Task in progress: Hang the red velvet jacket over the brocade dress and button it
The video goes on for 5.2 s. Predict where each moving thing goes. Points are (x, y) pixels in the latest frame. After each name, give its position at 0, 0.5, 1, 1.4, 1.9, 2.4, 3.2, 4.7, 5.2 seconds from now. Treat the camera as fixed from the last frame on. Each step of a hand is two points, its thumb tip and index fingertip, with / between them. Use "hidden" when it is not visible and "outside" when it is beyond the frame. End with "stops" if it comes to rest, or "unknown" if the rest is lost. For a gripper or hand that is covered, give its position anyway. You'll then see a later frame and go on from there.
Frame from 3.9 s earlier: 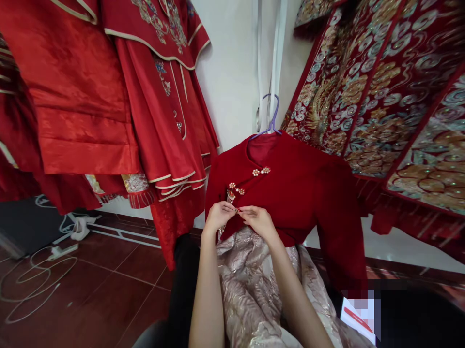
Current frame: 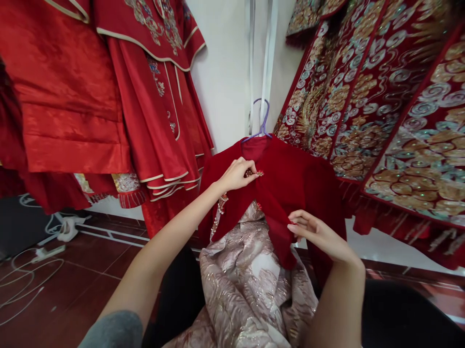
red velvet jacket: (280, 191) (281, 193) (265, 169) (267, 162) (273, 175) (305, 241) stops
pale pink brocade dress: (251, 282) (251, 282) (251, 282) (251, 282) (251, 282) (251, 282) (248, 262) (254, 271) (253, 273)
left hand: (258, 175)/(255, 174) (254, 166)/(255, 164) (222, 163)/(222, 144) (216, 163)/(216, 152) (206, 162)/(206, 166) (217, 201)/(217, 202) (211, 154)/(211, 163) (233, 166)/(233, 168) (235, 168)/(236, 171)
right hand: (290, 226)/(290, 221) (310, 185)/(319, 181) (283, 179)/(290, 149) (323, 164)/(322, 145) unknown

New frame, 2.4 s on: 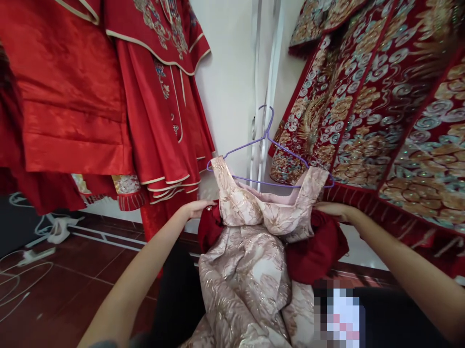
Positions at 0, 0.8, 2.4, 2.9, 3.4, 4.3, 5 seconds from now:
pale pink brocade dress: (254, 266) (258, 270) (260, 278) (260, 281) (262, 277) (261, 272) (260, 271)
left hand: (219, 205)/(218, 206) (214, 157)/(214, 167) (236, 170)/(237, 172) (239, 172)/(239, 175) (246, 176)/(249, 179) (202, 170)/(203, 179) (222, 160)/(221, 162)
right hand: (314, 200)/(317, 199) (322, 165)/(319, 164) (354, 191)/(350, 186) (346, 175)/(335, 170) (305, 157)/(303, 156) (306, 159)/(303, 158) (297, 165)/(299, 154)

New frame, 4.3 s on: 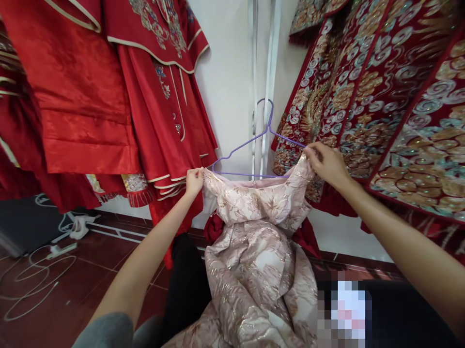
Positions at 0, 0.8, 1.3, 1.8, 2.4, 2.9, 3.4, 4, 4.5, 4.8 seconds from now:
red velvet jacket: (307, 237) (307, 237) (307, 237) (295, 234) (318, 215) (326, 225) (328, 217) (292, 185) (282, 166) (288, 165)
left hand: (205, 167)/(205, 175) (223, 157)/(222, 159) (214, 214)/(210, 204) (206, 217)/(210, 217) (195, 172)/(198, 174) (196, 175)/(199, 176) (203, 180)/(205, 184) (217, 175)/(208, 180) (197, 141)/(193, 141) (214, 163)/(208, 162)
right hand: (306, 151)/(303, 151) (298, 159)/(300, 148) (312, 223)/(311, 221) unknown

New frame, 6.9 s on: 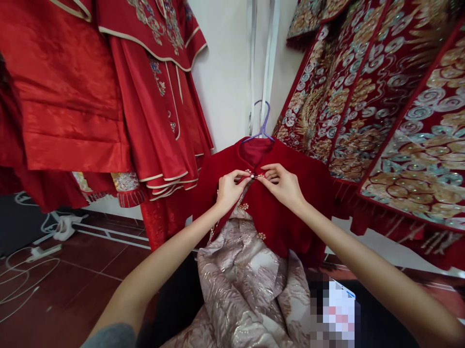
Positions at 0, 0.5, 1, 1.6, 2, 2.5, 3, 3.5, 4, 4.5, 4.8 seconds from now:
left hand: (251, 178)/(251, 176) (250, 178)/(252, 175) (256, 177)/(252, 176) (253, 176)/(253, 176) (253, 176)/(256, 179) (246, 179)/(254, 186) (251, 184)/(259, 197) (227, 196)/(225, 195) (227, 199)/(225, 191) (229, 193)/(227, 190) (228, 194)/(226, 190)
right hand: (260, 178)/(262, 171) (262, 179)/(255, 175) (261, 174)/(255, 171) (258, 176)/(257, 167) (257, 177)/(255, 165) (243, 211)/(249, 199) (247, 217)/(248, 203) (235, 203)/(232, 199) (233, 194)/(230, 191) (231, 190)/(229, 188) (230, 188)/(228, 188)

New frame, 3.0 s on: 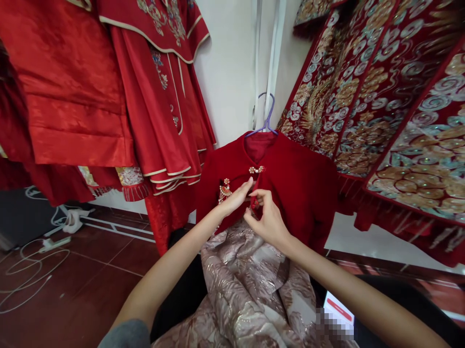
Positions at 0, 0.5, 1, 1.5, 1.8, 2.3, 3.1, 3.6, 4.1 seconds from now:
left hand: (254, 179)/(262, 192) (230, 190)/(228, 190) (230, 194)/(228, 186) (231, 188)/(230, 185) (231, 188)/(229, 185) (238, 198)/(233, 193) (224, 210)/(214, 200) (230, 213)/(221, 205) (226, 214)/(225, 208)
right hand: (250, 212)/(251, 198) (238, 198)/(235, 194) (236, 189)/(232, 186) (234, 185)/(231, 183) (233, 183)/(231, 183) (253, 207)/(251, 213) (249, 217)/(249, 214) (249, 224)/(247, 220) (242, 222)/(241, 220)

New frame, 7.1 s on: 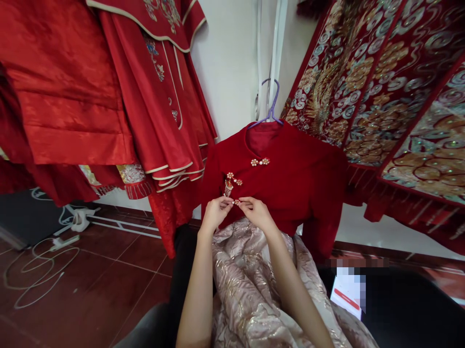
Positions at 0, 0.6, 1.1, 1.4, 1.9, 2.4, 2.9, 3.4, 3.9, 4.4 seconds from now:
red velvet jacket: (276, 183) (275, 183) (276, 184) (276, 183) (277, 182) (273, 176) (265, 177) (271, 179) (279, 166) (269, 170)
left hand: (232, 206)/(234, 203) (233, 203)/(231, 202) (233, 202)/(232, 203) (234, 197)/(232, 199) (234, 182)/(237, 182) (233, 173)/(236, 177) (229, 171)/(233, 175) (236, 174)/(241, 180) (261, 162)/(263, 155) (263, 160)/(261, 161)
right hand: (240, 204)/(238, 201) (239, 204)/(236, 202) (239, 204)/(237, 202) (237, 205)/(238, 202) (249, 204)/(254, 199) (255, 190)/(262, 187) (243, 201)/(251, 199) (266, 192)/(261, 190) (275, 160)/(273, 157) (269, 163)/(274, 162)

